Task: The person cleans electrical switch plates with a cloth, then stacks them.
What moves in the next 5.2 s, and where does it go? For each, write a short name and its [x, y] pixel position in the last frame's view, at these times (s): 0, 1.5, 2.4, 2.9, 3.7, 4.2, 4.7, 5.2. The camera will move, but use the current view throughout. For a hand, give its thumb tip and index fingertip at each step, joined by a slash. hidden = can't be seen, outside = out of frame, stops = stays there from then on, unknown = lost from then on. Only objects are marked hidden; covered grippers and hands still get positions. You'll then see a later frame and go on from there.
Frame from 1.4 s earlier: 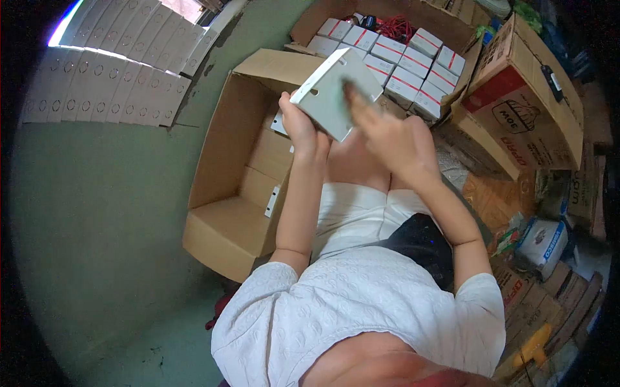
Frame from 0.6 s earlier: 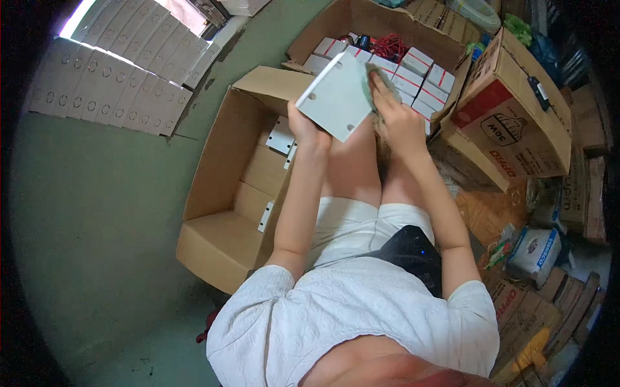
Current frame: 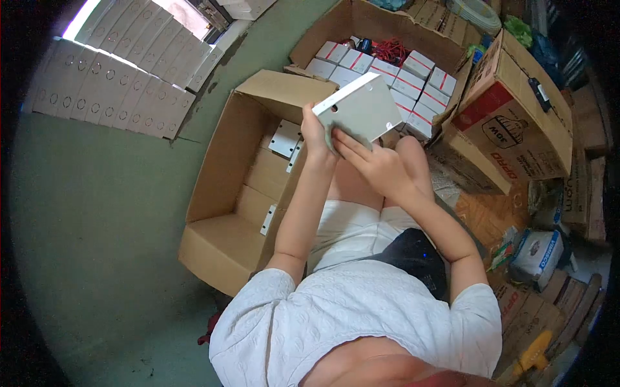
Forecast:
white plastic switch box: [360, 111] [312, 96] hidden hidden hidden hidden hidden hidden
white plastic switch box: [267, 220] [267, 220] [267, 220] [267, 220] [282, 222] [242, 127] [362, 79] [354, 83]
grey-green cleaning cloth: [339, 138] [381, 102] [367, 135] [395, 140] [389, 156] [378, 132] [358, 93] [365, 79]
left hand: [312, 103]/[329, 100] [282, 134]/[296, 104] unknown
right hand: [361, 158]/[339, 140] [377, 92]/[358, 104] [367, 134]/[367, 125] [387, 119]/[378, 111] [372, 137]/[377, 135] [379, 123]/[377, 119] [369, 108]/[355, 90] [373, 97]/[360, 75]

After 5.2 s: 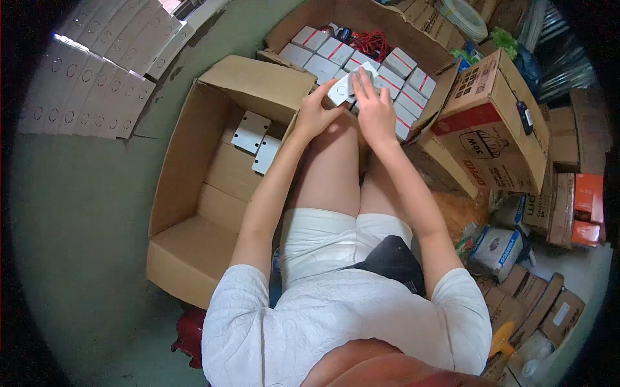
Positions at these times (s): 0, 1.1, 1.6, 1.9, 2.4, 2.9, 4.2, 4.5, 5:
white plastic switch box: [348, 85] [351, 82] [352, 84] [357, 78] [356, 88] [350, 89] [351, 89] [355, 89] [361, 105]
grey-green cleaning cloth: [360, 82] [374, 79] [369, 76] [351, 88] [387, 85] [366, 99] [362, 88] [379, 95] [378, 115]
left hand: [342, 107]/[337, 80] [340, 103]/[340, 75] [339, 102]/[342, 76] [340, 102]/[340, 76] [347, 115]/[347, 94] [334, 77]/[338, 91] [331, 77]/[332, 91] [330, 77]/[333, 90] [359, 114]/[370, 95]
right hand: [366, 102]/[355, 77] [379, 99]/[367, 68] [374, 99]/[363, 69] [362, 106]/[348, 80] [382, 85]/[381, 62] [372, 103]/[365, 75] [367, 110]/[357, 78] [380, 94]/[382, 71] [382, 108]/[372, 83]

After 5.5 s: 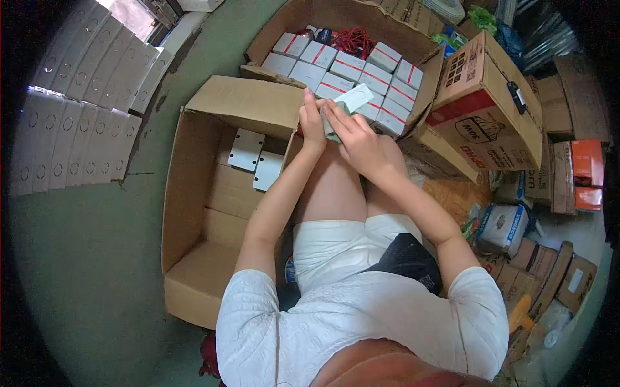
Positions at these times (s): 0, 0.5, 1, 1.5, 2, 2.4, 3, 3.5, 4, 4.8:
white plastic switch box: [353, 101] [344, 107] [339, 104] [358, 100] [364, 87] [358, 93] [358, 98] [361, 96] [357, 99] [348, 108]
grey-green cleaning cloth: [333, 123] [368, 97] [366, 94] [392, 92] [353, 107] [343, 111] [374, 99] [384, 100] [376, 105] [364, 98]
left hand: [298, 91]/[327, 108] [300, 92]/[332, 106] [290, 89]/[320, 112] [324, 87]/[329, 102] [336, 95]/[343, 100] [331, 89]/[334, 101] [342, 93]/[339, 108] [342, 95]/[341, 106] [342, 109]/[350, 103] [324, 90]/[329, 111]
right hand: [346, 137]/[326, 108] [365, 125]/[348, 94] [375, 108]/[366, 77] [392, 94]/[387, 71] [370, 121]/[352, 88] [356, 124]/[339, 93] [384, 110]/[375, 75] [382, 98]/[386, 68] [378, 108]/[373, 76] [360, 127]/[357, 90]

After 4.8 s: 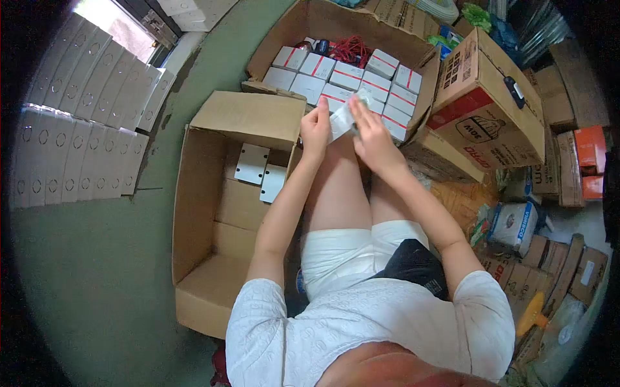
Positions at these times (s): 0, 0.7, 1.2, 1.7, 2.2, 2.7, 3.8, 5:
white plastic switch box: [346, 118] [336, 119] [340, 112] [335, 111] [337, 109] [339, 112] [346, 124] [355, 123]
grey-green cleaning cloth: [359, 106] [344, 119] [329, 145] [342, 133] [338, 144] [367, 120] [361, 135] [348, 138]
left hand: [321, 102]/[327, 122] [317, 95]/[339, 99] [304, 92]/[329, 93] [299, 92]/[325, 88] [300, 89]/[326, 86] [301, 92]/[327, 85] [326, 99]/[347, 103] [322, 95]/[350, 99]
right hand: [359, 136]/[352, 100] [363, 128]/[341, 95] [350, 151]/[327, 123] [357, 145]/[336, 115] [355, 152]/[336, 124] [382, 135]/[374, 103] [376, 150]/[363, 116] [360, 146]/[348, 118]

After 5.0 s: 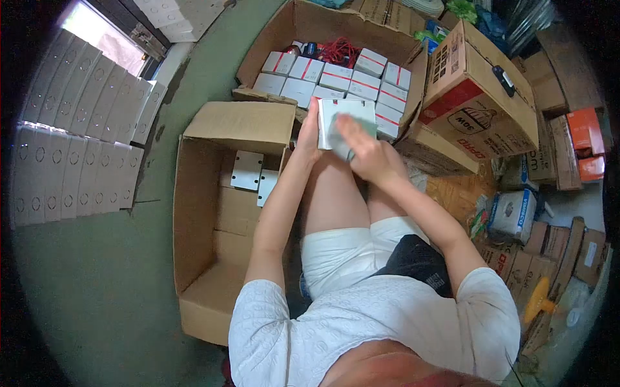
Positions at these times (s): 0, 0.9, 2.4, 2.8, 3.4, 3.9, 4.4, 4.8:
white plastic switch box: [347, 123] [336, 122] [335, 118] [337, 117] [357, 99] [356, 100] [359, 110] [354, 107]
grey-green cleaning cloth: [340, 138] [345, 117] [349, 147] [353, 136] [386, 132] [360, 143] [350, 144] [350, 134]
left hand: [312, 98]/[340, 100] [309, 100]/[333, 100] [301, 97]/[326, 97] [304, 97]/[344, 100] [348, 117]/[331, 98] [345, 126]/[332, 96] [347, 127]/[338, 105] [338, 114]/[333, 106]
right hand: [353, 145]/[339, 119] [360, 127]/[347, 96] [369, 153]/[347, 127] [349, 147]/[351, 109] [371, 107]/[376, 104] [367, 138]/[356, 127] [356, 145]/[350, 131] [347, 114]/[341, 112]

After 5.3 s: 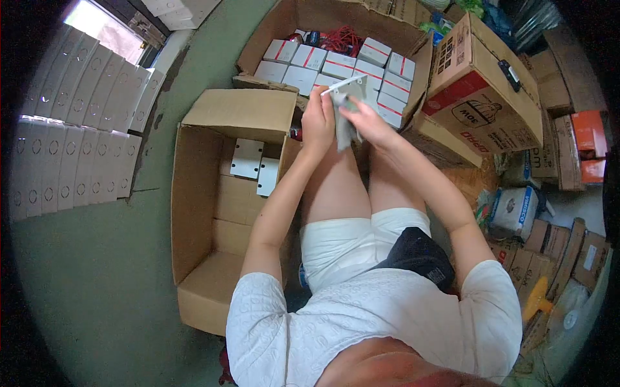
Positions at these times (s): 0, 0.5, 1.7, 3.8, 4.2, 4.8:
grey-green cleaning cloth: [345, 120] [352, 116] [362, 102] [368, 145] [371, 160] [377, 160]
right hand: [340, 110]/[342, 91] [357, 95]/[349, 91] [365, 104]/[355, 91] [369, 135]/[362, 131] [377, 154]/[372, 141] [386, 146]/[379, 137]

